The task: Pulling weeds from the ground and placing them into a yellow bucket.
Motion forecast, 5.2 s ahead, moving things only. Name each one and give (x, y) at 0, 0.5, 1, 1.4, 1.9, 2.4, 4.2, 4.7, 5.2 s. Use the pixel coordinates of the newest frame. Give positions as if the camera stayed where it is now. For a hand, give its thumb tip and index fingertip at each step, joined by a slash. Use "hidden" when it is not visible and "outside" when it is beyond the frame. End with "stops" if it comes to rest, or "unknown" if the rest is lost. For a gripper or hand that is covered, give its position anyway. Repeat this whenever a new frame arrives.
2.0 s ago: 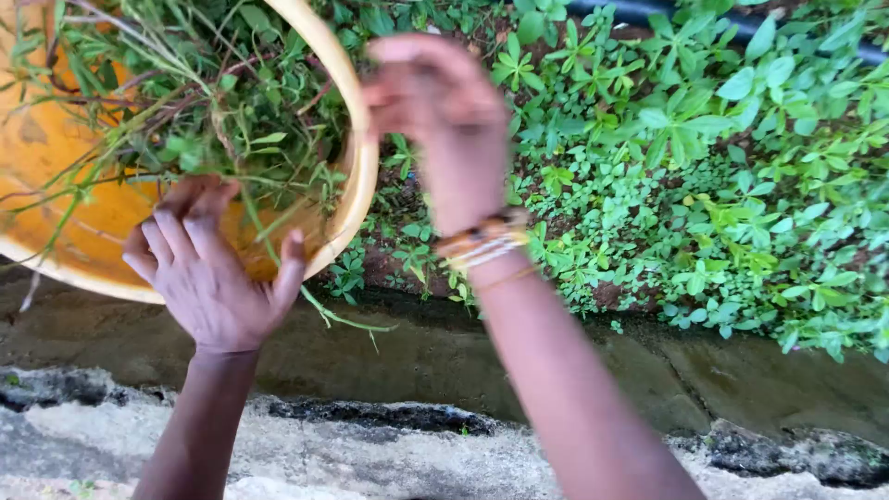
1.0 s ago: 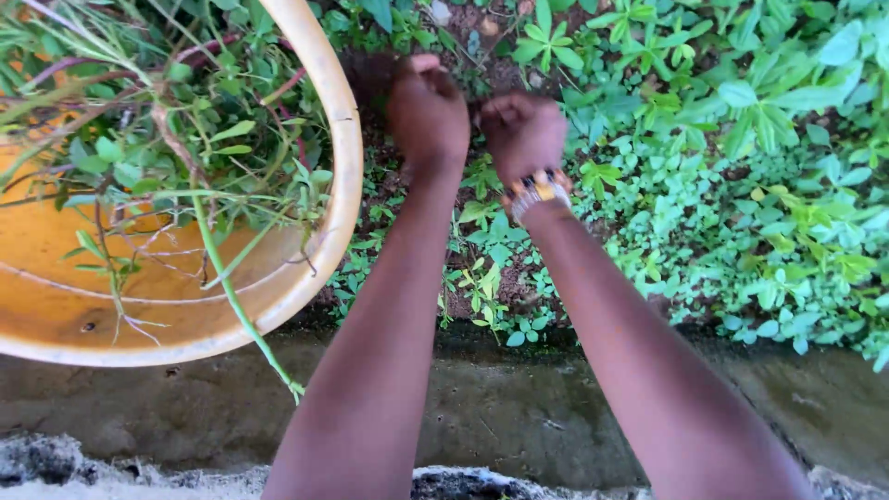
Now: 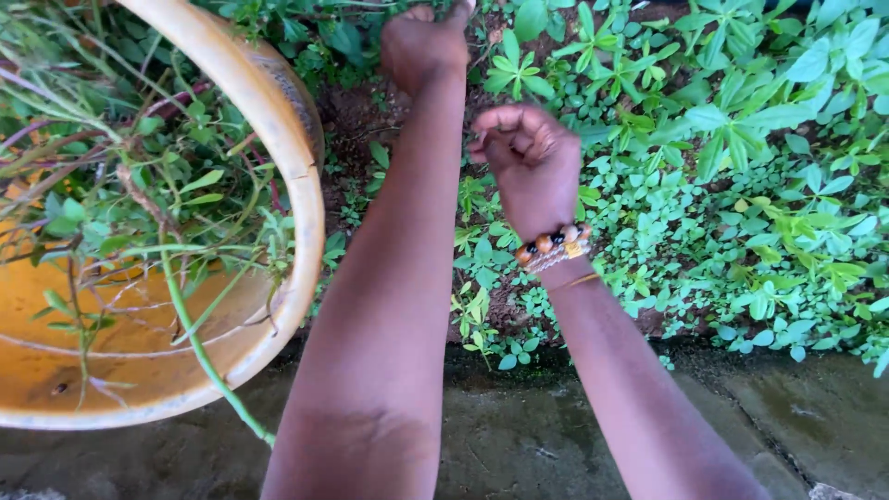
yellow bucket: (132, 208) (132, 208) (132, 208) (132, 208) (116, 208) (105, 216) (297, 158) (237, 190) (231, 193)
thin weed sprig: hidden (450, 32) (409, 177) outside hidden hidden hidden hidden hidden
left hand: outside/(438, 19) (446, 54)/(437, 41) (432, 229)/(408, 172) outside (58, 447)/(42, 461) outside unknown
right hand: (488, 136)/(482, 123) (498, 132)/(492, 123) (430, 177)/(419, 139) outside (84, 334)/(82, 312) (41, 185)/outside (431, 144)/(448, 134) (252, 193)/(279, 201) (227, 186)/(240, 192)

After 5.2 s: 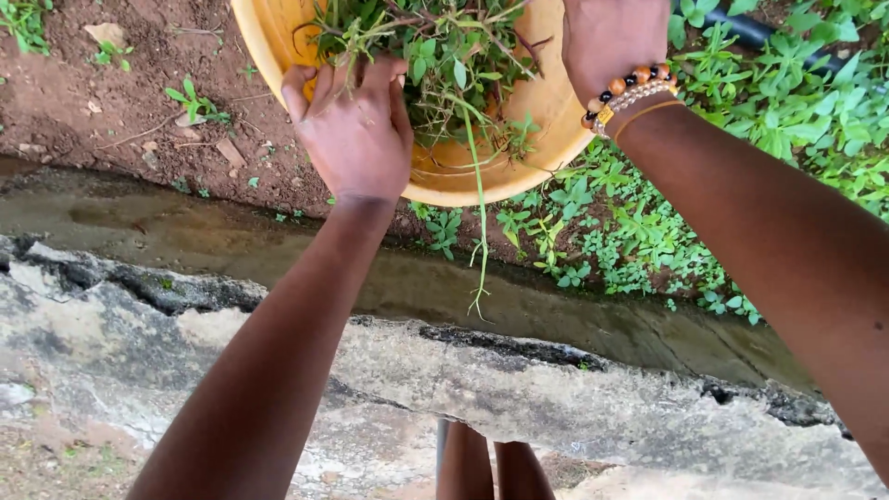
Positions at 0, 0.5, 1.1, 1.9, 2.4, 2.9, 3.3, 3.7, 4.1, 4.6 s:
yellow bucket: (417, 69) (424, 64) (422, 70) (310, 59) stops
left hand: (390, 74)/(395, 68) (412, 81)/(407, 82) (409, 84)/(406, 86) (658, 235)/(657, 224) (596, 272)/(581, 269) (589, 290)/(551, 277) (567, 279)/(554, 278) (600, 270)/(592, 266) (595, 269)/(594, 262) (590, 271)/(583, 249)
right hand: (583, 10)/(583, 18) (567, 1)/(588, 21) (574, 17)/(582, 15) (632, 260)/(630, 262) (574, 294)/(575, 306) (622, 279)/(620, 287) (671, 302)/(658, 299) (622, 312)/(631, 318) (648, 318)/(644, 315) (649, 288)/(644, 282)

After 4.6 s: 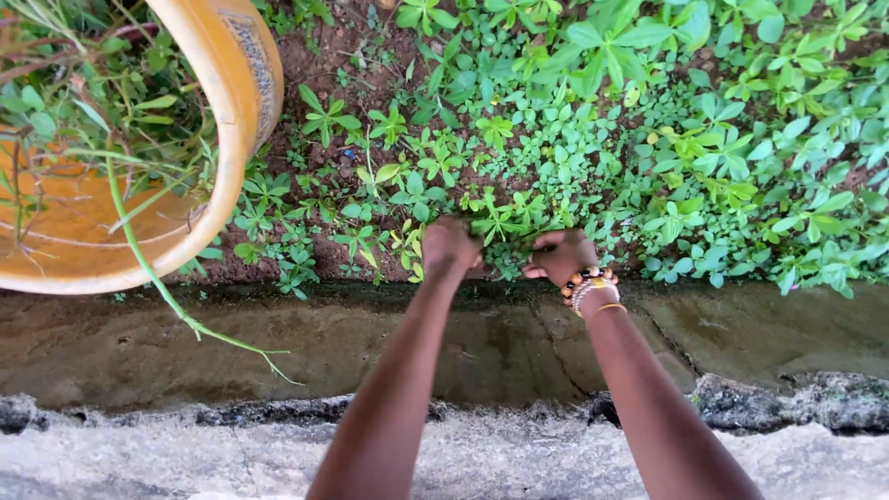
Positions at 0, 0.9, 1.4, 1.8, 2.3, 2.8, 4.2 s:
handful of leafy weeds: (500, 257) (412, 236) (20, 148) (94, 112) stops
left hand: (470, 251)/(462, 226) (386, 270)/(379, 240) outside (288, 178)/(291, 170) (544, 175)/(525, 184) (541, 168)/(519, 172) (529, 178)/(531, 171)
right hand: (534, 255)/(532, 249) (445, 270)/(442, 255) (17, 233)/outside (374, 196)/(357, 176) (580, 140)/(583, 133) (543, 220)/(544, 216) (565, 186)/(565, 175)

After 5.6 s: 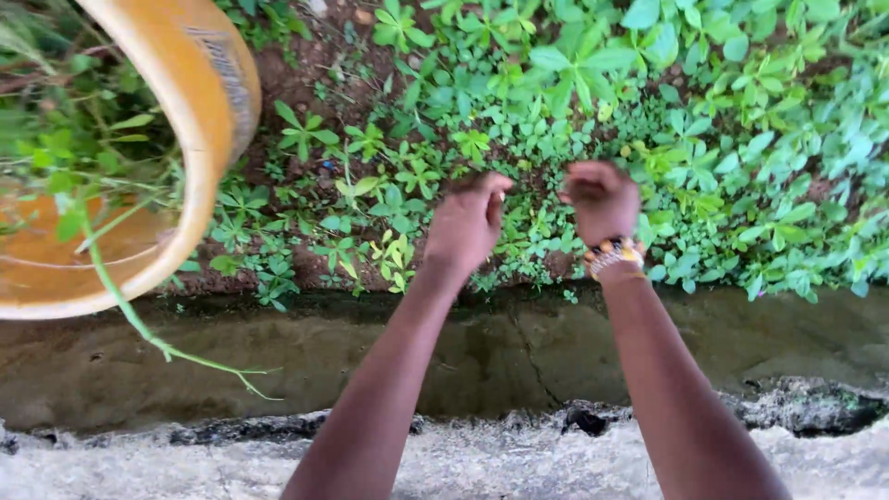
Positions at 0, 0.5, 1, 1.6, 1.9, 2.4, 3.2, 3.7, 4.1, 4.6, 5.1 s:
small bunch of green weeds: hidden hidden (574, 166) (570, 146) (569, 152) (568, 160) (330, 210) (37, 165) (81, 188) stops
left hand: (496, 201)/(501, 185) (497, 194)/(495, 191) (539, 153)/(525, 142) (526, 153)/(518, 151) (524, 152)/(510, 151) (519, 155)/(516, 157) (240, 237)/(222, 209) (20, 257)/outside outside (302, 232)/(296, 216) (400, 251)/(404, 243)
right hand: (570, 181)/(570, 170) (512, 166)/(530, 163) (576, 156)/(570, 139) (564, 139)/(560, 127) (549, 198)/(548, 191) (552, 149)/(564, 149) (279, 215)/(281, 197) (29, 228)/outside outside (372, 87)/(363, 78) (428, 241)/(427, 210)

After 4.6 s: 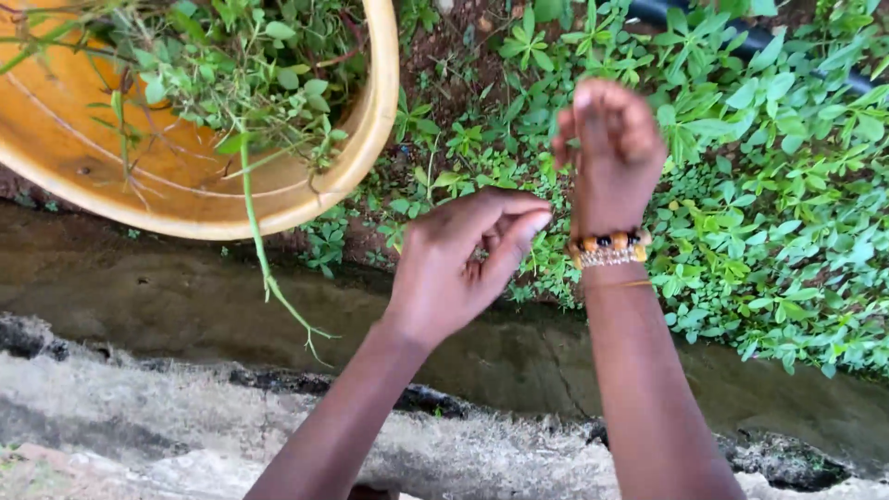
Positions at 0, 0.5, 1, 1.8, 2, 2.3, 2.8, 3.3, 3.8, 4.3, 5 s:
left hand: (524, 213)/(526, 198) (457, 243)/(461, 236) (491, 231)/(474, 222) (472, 270)/(469, 259) (487, 262)/(486, 277) (495, 261)/(494, 260) (501, 256)/(497, 258) (506, 253)/(506, 250) (494, 226)/(501, 249) (494, 242)/(495, 268) (482, 248)/(480, 260)
right hand: (579, 102)/(577, 92) (492, 242)/(501, 213) (516, 255)/(511, 254) (497, 293)/(493, 288) (501, 301)/(499, 280) (536, 267)/(531, 250) (521, 250)/(517, 247) (534, 261)/(526, 256) (537, 287)/(540, 291) (522, 293)/(525, 294) (509, 296)/(517, 299)

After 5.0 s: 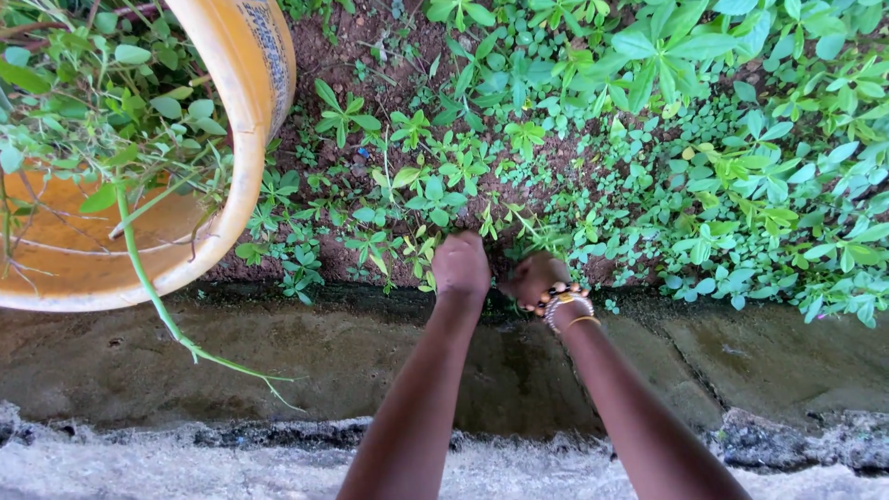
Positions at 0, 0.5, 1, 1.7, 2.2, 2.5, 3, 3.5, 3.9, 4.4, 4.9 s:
yellow bucket: (122, 136) (122, 136) (122, 136) (122, 136) (92, 118) (100, 108) (129, 105) (148, 105) (168, 116) (160, 97) (157, 92)
pinch of tiny weeds: (483, 255) (490, 257) (491, 252) (211, 247) hidden hidden hidden hidden hidden hidden hidden
left hand: (466, 235)/(470, 248) (492, 255)/(478, 250) (495, 263)/(483, 243) (202, 264)/(210, 239) outside outside outside outside outside outside outside
right hand: (507, 282)/(518, 284) (517, 273)/(516, 269) (520, 260)/(520, 251) (241, 258)/(218, 230) outside outside/(51, 129) (6, 154)/(69, 125) (38, 167)/(98, 133) (33, 165)/(90, 126) (41, 164)/(77, 123) (45, 161)/(84, 121)

